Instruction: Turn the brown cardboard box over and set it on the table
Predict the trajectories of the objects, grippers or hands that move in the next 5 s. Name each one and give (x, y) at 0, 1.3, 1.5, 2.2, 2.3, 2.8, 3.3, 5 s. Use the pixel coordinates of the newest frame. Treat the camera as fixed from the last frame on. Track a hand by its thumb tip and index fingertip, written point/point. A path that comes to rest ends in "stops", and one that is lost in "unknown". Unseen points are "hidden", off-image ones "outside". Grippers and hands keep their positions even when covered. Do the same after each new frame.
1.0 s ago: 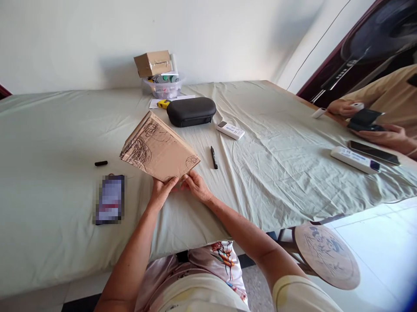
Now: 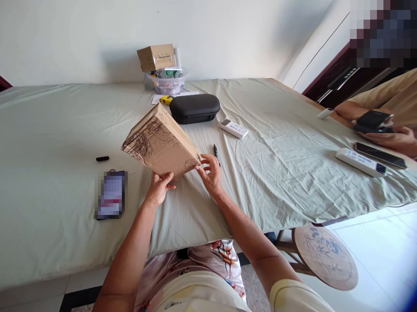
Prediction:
brown cardboard box with black doodles: (161, 141) (173, 146) (176, 150) stops
left hand: (175, 172)/(167, 169) (173, 173)/(156, 156) (171, 171)/(161, 156) (178, 175)/(174, 163) (178, 175)/(176, 163) (173, 174)/(176, 163) (165, 169)/(158, 158) unknown
right hand: (195, 165)/(199, 157) (197, 166)/(201, 168) (198, 164)/(202, 168) (183, 176)/(180, 164) (180, 178)/(176, 166) (201, 163)/(197, 153) (199, 161)/(197, 163) unknown

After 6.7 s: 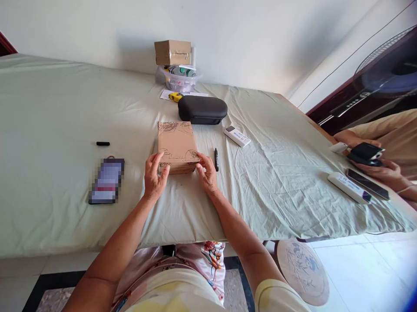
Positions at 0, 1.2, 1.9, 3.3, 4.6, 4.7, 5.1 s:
brown cardboard box with black doodles: (177, 146) (182, 142) (185, 141) (180, 142) (180, 145) (181, 145) (177, 145)
left hand: (166, 165)/(161, 152) (163, 163)/(160, 156) (171, 167)/(167, 166) (177, 174)/(171, 177) (165, 163)/(158, 154) (163, 162)/(158, 156) (161, 160)/(157, 160)
right hand: (197, 164)/(195, 154) (203, 162)/(205, 151) (192, 168)/(196, 169) (184, 171)/(194, 156) (202, 163)/(203, 158) (201, 164)/(205, 155) (191, 169)/(194, 158)

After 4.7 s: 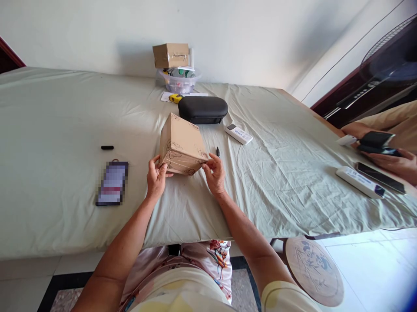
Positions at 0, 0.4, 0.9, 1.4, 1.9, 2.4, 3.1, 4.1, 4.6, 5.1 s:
brown cardboard box with black doodles: (182, 146) (178, 146) (173, 146) (175, 147) (180, 148) (183, 151) (185, 152) (187, 154) (186, 153) (184, 150)
left hand: (165, 163)/(160, 157) (163, 162)/(159, 162) (164, 163)/(153, 157) (179, 170)/(147, 153) (185, 176)/(155, 152) (181, 176)/(157, 149) (172, 173)/(157, 146) (165, 175)/(164, 150) (166, 168)/(159, 150) (179, 174)/(182, 159)
right hand: (203, 164)/(207, 154) (193, 169)/(196, 158) (191, 173)/(190, 163) (186, 177)/(188, 166) (182, 180)/(182, 172) (186, 176)/(190, 162) (215, 158)/(214, 152) (217, 159)/(214, 169) (211, 161)/(212, 151) (188, 171)/(184, 159)

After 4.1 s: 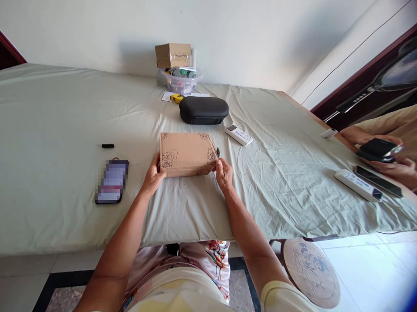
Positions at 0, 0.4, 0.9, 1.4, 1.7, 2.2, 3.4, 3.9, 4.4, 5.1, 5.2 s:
brown cardboard box with black doodles: (188, 154) (187, 153) (185, 150) (185, 150) (184, 150) (175, 148) (183, 147) (183, 147) (187, 148) (195, 153) (190, 154)
left hand: (166, 174)/(165, 150) (167, 168)/(160, 150) (179, 173)/(183, 159) (173, 170)/(175, 158) (164, 165)/(164, 156) (182, 173)/(175, 157) (169, 167)/(172, 157) (168, 173)/(168, 168) (172, 169)/(168, 163) (171, 176)/(167, 161) (167, 171)/(165, 158)
right hand: (217, 159)/(214, 170) (212, 162)/(213, 151) (188, 171)/(185, 159) (212, 163)/(206, 157) (213, 162)/(207, 156) (186, 179)/(180, 169) (203, 163)/(204, 165) (197, 171)/(200, 172) (207, 168)/(208, 167) (222, 172)/(224, 157) (217, 166)/(214, 159)

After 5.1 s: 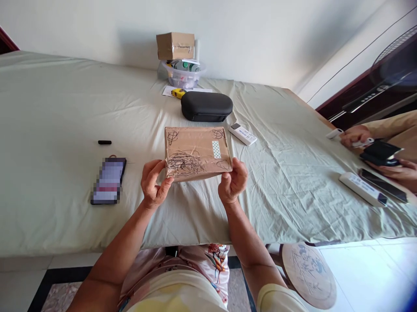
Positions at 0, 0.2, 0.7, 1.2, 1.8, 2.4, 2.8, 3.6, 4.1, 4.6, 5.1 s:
brown cardboard box with black doodles: (197, 153) (192, 153) (189, 141) (186, 138) (185, 142) (183, 141) (183, 141) (184, 145) stops
left hand: (171, 177)/(167, 161) (167, 171)/(165, 157) (173, 169)/(167, 162) (169, 166)/(166, 166) (171, 166)/(166, 156) (179, 173)/(182, 156) (173, 169)/(172, 154) (176, 165)/(161, 146) (172, 160)/(170, 148) (172, 161)/(170, 147) (141, 165)/(127, 150)
right hand: (225, 174)/(228, 157) (221, 168)/(217, 159) (200, 167)/(200, 164) (202, 166)/(202, 165) (202, 165)/(202, 155) (190, 170)/(189, 156) (202, 166)/(202, 152) (203, 162)/(208, 150) (199, 163)/(205, 150) (209, 164)/(208, 151) (215, 165)/(214, 153)

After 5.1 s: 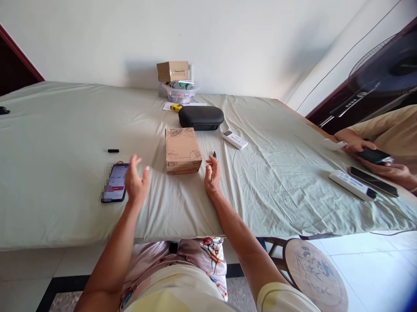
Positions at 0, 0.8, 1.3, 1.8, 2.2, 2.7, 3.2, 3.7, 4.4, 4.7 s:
smartphone with lit screen: (115, 182) (128, 180) (168, 171) (167, 171) (121, 177) stops
left hand: (145, 167)/(133, 155) (138, 190)/(117, 187) (179, 186)/(157, 179) (177, 185)/(154, 179) (129, 188)/(111, 182) (149, 178)/(130, 162) (175, 168)/(167, 155) (174, 168)/(168, 155) (178, 172)/(174, 161) (178, 173)/(166, 155)
right hand: (209, 166)/(208, 156) (209, 168)/(210, 158) (176, 205)/(170, 188) (178, 199)/(172, 182) (201, 167)/(200, 164) (200, 166)/(204, 155) (194, 170)/(201, 154) (193, 172)/(192, 178) (197, 171)/(199, 155) (191, 177)/(193, 159)

